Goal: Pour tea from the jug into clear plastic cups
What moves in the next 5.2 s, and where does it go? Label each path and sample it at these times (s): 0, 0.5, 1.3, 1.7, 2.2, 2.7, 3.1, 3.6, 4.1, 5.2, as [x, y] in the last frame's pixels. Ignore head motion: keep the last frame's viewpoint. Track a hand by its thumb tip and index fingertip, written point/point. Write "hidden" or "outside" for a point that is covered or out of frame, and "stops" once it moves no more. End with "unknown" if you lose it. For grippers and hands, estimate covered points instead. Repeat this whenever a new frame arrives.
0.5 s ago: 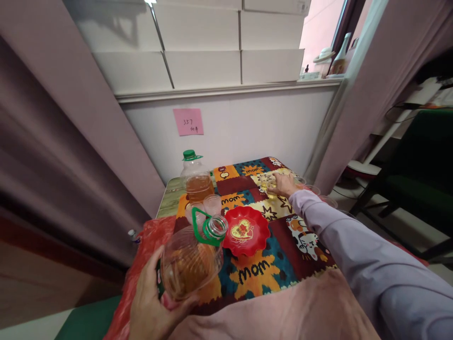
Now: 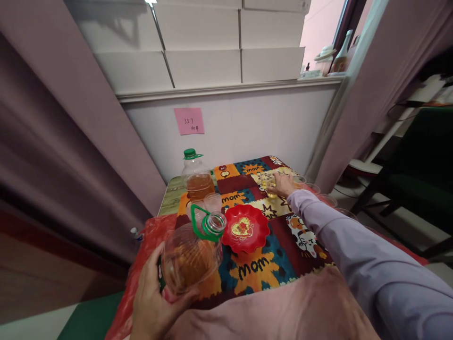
open tea jug with pink label and green handle: [192, 256] [195, 253] [189, 249] [191, 253] [190, 255] [191, 258] [190, 256] [191, 251] [191, 249] [196, 246]
clear plastic cup: [212, 203] [212, 203] [212, 203] [212, 203] [214, 205] [214, 200] [214, 196] [244, 222] stops
right hand: [266, 187]/[273, 178] [260, 192]/[264, 179] [265, 227]/[265, 216] [259, 219]/[256, 215] [219, 208]/[215, 203] unknown

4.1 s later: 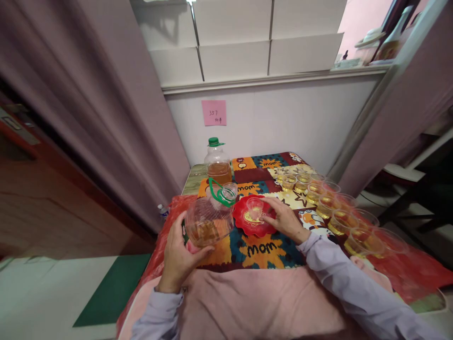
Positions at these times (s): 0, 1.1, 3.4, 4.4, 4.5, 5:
right hand: [262, 215]/[258, 201] [254, 214]/[259, 193] [233, 227]/[234, 201] [232, 222]/[237, 203] [233, 222]/[237, 204] [235, 219]/[235, 204]

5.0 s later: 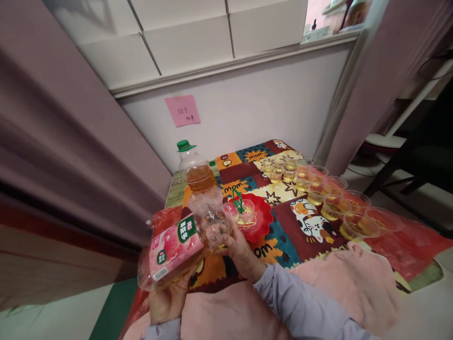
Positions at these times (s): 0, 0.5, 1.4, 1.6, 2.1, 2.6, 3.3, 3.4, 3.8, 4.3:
right hand: [221, 233]/[222, 212] [225, 225]/[222, 211] [227, 224]/[220, 213] stops

